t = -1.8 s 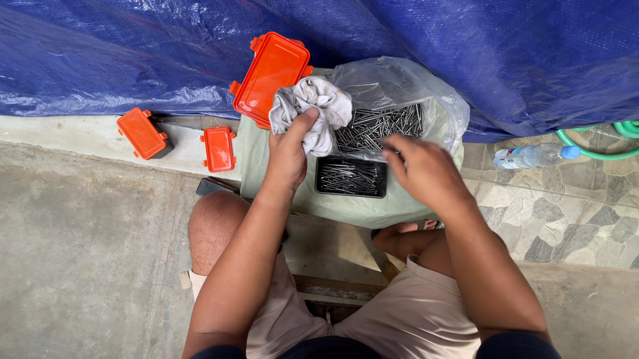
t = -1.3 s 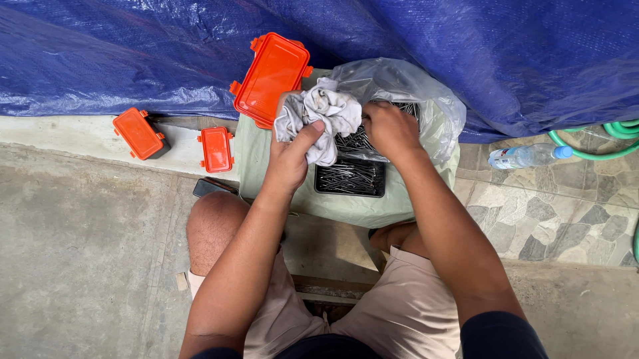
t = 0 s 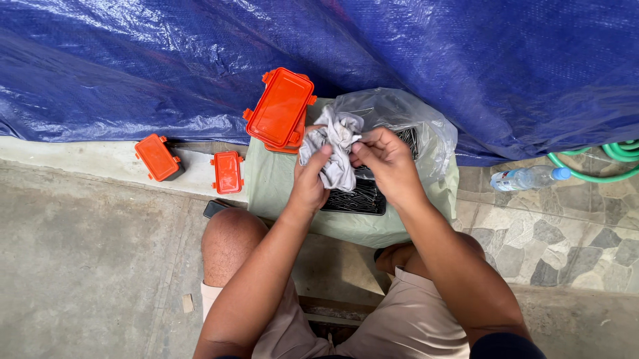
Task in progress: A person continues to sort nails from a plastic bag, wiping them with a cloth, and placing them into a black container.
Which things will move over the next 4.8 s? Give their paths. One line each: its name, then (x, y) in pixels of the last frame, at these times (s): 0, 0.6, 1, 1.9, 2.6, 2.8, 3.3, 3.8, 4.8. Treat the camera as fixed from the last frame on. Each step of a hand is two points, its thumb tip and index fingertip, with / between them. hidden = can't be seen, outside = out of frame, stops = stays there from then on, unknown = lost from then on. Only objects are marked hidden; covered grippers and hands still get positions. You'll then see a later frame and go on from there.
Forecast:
white cloth rag: (333, 146) (324, 147) (329, 148) (336, 155) (354, 180) (343, 156) (327, 145) (307, 140) (314, 144)
clear plastic bag of nails: (397, 128) (397, 128) (397, 128) (397, 128) (397, 128) (397, 128) (397, 128) (397, 128) (383, 131)
steel nail: (355, 143) (341, 138) (352, 149) hidden (405, 131) (364, 150) (353, 150) (367, 189) hidden
left hand: (321, 147)/(319, 132) (333, 142)/(326, 123) (340, 142)/(338, 135) (346, 147)/(343, 147) (360, 173)/(359, 170) (357, 167)/(352, 144) (342, 137)/(333, 121) (306, 126)/(299, 113) (313, 134)/(306, 120)
right hand: (354, 146)/(356, 140) (352, 150)/(351, 145) (354, 152)/(352, 151) (356, 155)/(351, 153) (419, 116)/(410, 119) (366, 156)/(366, 143) (365, 160)/(362, 153) (384, 194)/(382, 192) (396, 120)/(388, 92)

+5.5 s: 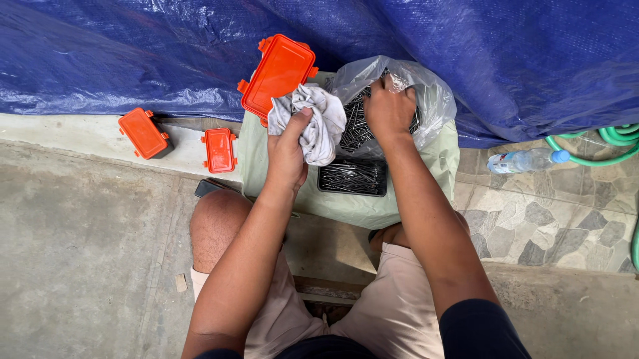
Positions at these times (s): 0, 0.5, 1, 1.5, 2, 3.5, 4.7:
white cloth rag: (310, 121) (308, 117) (322, 125) (334, 132) (336, 134) (347, 139) (335, 127)
steel nail: hidden hidden (387, 122) (358, 129) (359, 132) (342, 120) (354, 131)
left hand: (306, 104)/(300, 90) (307, 102)/(299, 88) (320, 107)/(316, 99) (351, 133)/(345, 119) (352, 132)/(345, 121) (348, 142)/(349, 110) (351, 125)/(343, 126)
right hand: (364, 100)/(373, 86) (371, 99)/(375, 88) (389, 125)/(384, 120) (363, 133)/(360, 128) (363, 138)/(357, 134) (366, 131)/(364, 124) (355, 145)/(354, 143)

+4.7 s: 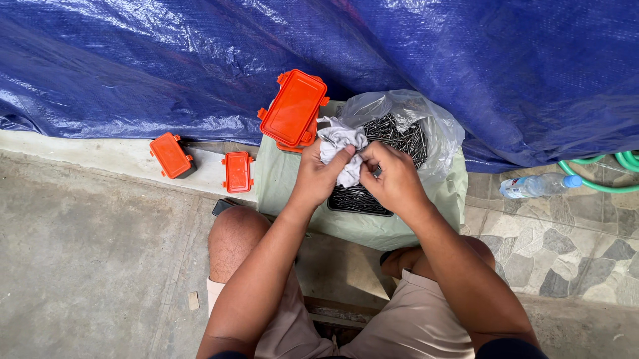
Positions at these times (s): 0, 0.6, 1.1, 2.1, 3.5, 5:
steel nail: (359, 153) hidden hidden (375, 150) hidden hidden
left hand: (356, 147)/(350, 148) (365, 149)/(358, 137) (369, 155)/(361, 146) (355, 140)/(348, 142) (336, 137)/(332, 123) (339, 146)/(338, 128)
right hand: (361, 165)/(359, 163) (364, 160)/(369, 160) (366, 159)/(368, 158) (384, 153)/(385, 149) (404, 134)/(401, 126) (403, 150)/(417, 147)

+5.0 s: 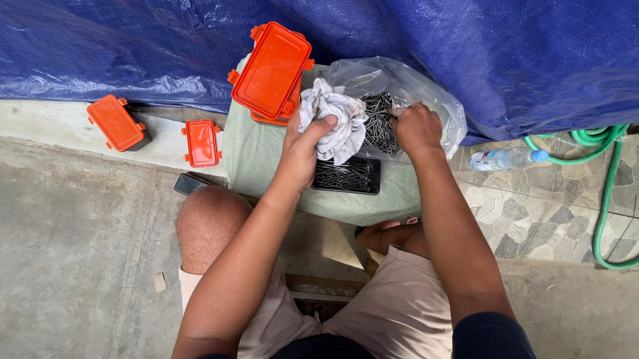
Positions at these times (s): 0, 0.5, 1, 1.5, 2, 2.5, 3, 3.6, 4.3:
white cloth rag: (333, 119) (336, 119) (332, 114) (365, 147) (343, 124) (334, 116) (282, 79) (343, 128) (341, 123)
steel nail: hidden hidden hidden hidden (376, 142) (368, 138) (359, 133) hidden hidden
left hand: (335, 121)/(333, 99) (336, 115)/(334, 100) (331, 110)/(321, 86) (375, 152)/(372, 124) (349, 121)/(331, 100) (343, 117)/(320, 89) (287, 67)/(255, 44) (362, 135)/(354, 125) (365, 141)/(351, 108)
right hand: (390, 123)/(404, 120) (388, 115)/(402, 115) (394, 99)/(397, 97) (386, 117)/(382, 118) (375, 147)/(375, 143) (357, 139)/(363, 144) (374, 154)/(378, 162) (367, 144)/(371, 147) (365, 151)/(368, 144)

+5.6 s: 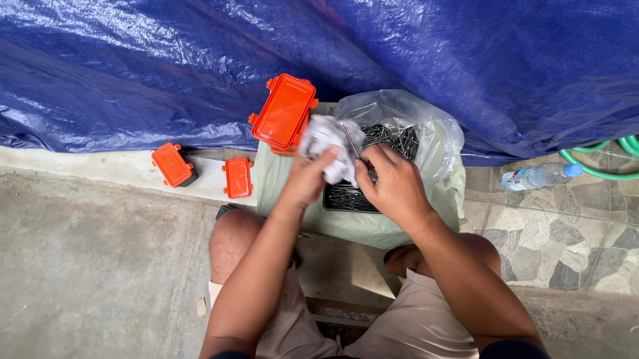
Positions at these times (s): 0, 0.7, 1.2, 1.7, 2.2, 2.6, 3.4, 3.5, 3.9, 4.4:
white cloth rag: (330, 146) (359, 178) (338, 158) (344, 158) (336, 157) (333, 153) (342, 158) (342, 158) (342, 160) (365, 188)
steel nail: (351, 143) (369, 141) (382, 140) (363, 151) (354, 156) (354, 160) (360, 160) (361, 160) stops
left hand: (342, 146)/(331, 132) (372, 176)/(373, 171) (351, 150)/(348, 144) (335, 148)/(330, 124) (331, 143)/(337, 143) (332, 137)/(327, 117) (350, 151)/(347, 143) (347, 149)/(346, 143) (357, 155)/(354, 147) (378, 196)/(380, 187)
right hand: (360, 163)/(364, 164) (373, 147)/(372, 150) (404, 127)/(397, 128) (370, 154)/(369, 156) (358, 159)/(357, 162) (360, 161)/(360, 168) (366, 162)/(364, 162) (365, 162)/(362, 164) (366, 163)/(363, 174) (385, 142)/(386, 149)

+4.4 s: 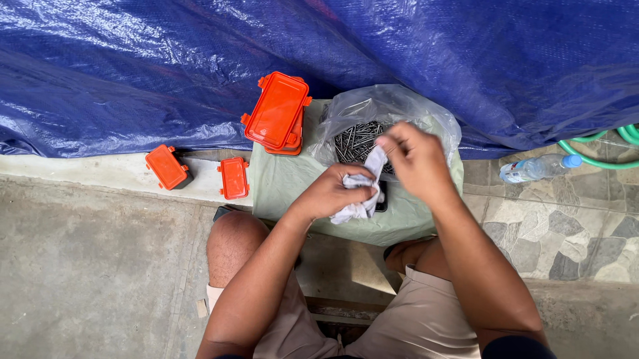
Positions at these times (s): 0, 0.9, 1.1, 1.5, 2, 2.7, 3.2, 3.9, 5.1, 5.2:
white cloth rag: (361, 186) (320, 155) (324, 156) (314, 149) (310, 145) (319, 147) (323, 152) (347, 168) (340, 173) (336, 168)
steel nail: hidden hidden hidden hidden hidden hidden (386, 136) (362, 147) (356, 153) (352, 155)
left hand: (374, 194)/(376, 185) (332, 142)/(323, 131) (337, 145)/(329, 137) (322, 131)/(315, 124) (314, 140)/(310, 123) (324, 141)/(314, 125) (333, 141)/(326, 132) (334, 147)/(341, 132) (350, 154)/(351, 145) (341, 144)/(345, 143)
right hand: (380, 138)/(382, 146) (372, 168)/(374, 165) (361, 186)/(360, 179) (383, 133)/(378, 129) (395, 106)/(384, 83) (400, 144)/(407, 140) (387, 142)/(393, 142) (373, 147)/(365, 140) (360, 157)/(356, 162) (358, 159)/(352, 165)

